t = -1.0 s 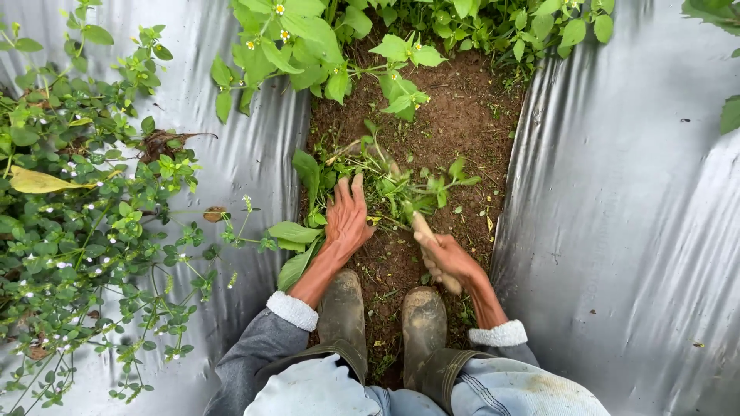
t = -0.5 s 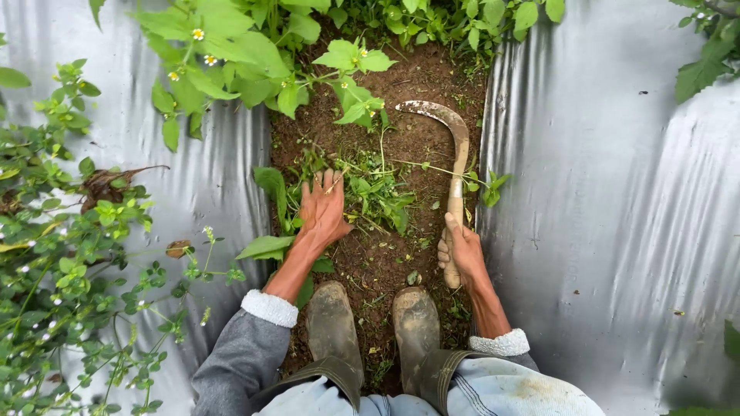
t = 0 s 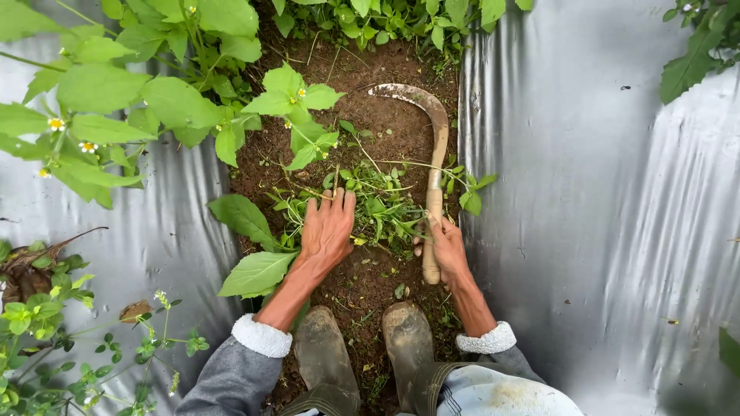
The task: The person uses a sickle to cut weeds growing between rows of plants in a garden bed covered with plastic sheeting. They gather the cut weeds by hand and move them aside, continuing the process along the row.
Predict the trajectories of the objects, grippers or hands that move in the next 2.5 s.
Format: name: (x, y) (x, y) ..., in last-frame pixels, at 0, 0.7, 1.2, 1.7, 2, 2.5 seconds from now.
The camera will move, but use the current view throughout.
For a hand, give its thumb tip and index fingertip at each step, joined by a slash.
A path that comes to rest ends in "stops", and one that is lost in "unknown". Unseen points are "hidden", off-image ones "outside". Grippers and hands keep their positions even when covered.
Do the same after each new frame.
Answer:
curved sickle with wooden handle: (436, 179) (434, 132) (378, 133) (355, 155) (347, 168) (373, 133)
tall leafy weed with small white and yellow flowers: (129, 98) (129, 98) (34, 111) (158, 239) (169, 260) (168, 280)
pile of cut green weeds: (373, 208) (317, 162) stops
left hand: (336, 226)/(348, 197) (296, 168)/(335, 160) (207, 114)/(198, 106) (259, 186)/(255, 178) (262, 193)/(263, 186) (247, 190)/(266, 220)
right hand: (430, 215)/(420, 226) (425, 170)/(425, 180) (376, 177)/(377, 179) (362, 187)/(354, 202) (349, 197)/(352, 212) (358, 183)/(357, 194)

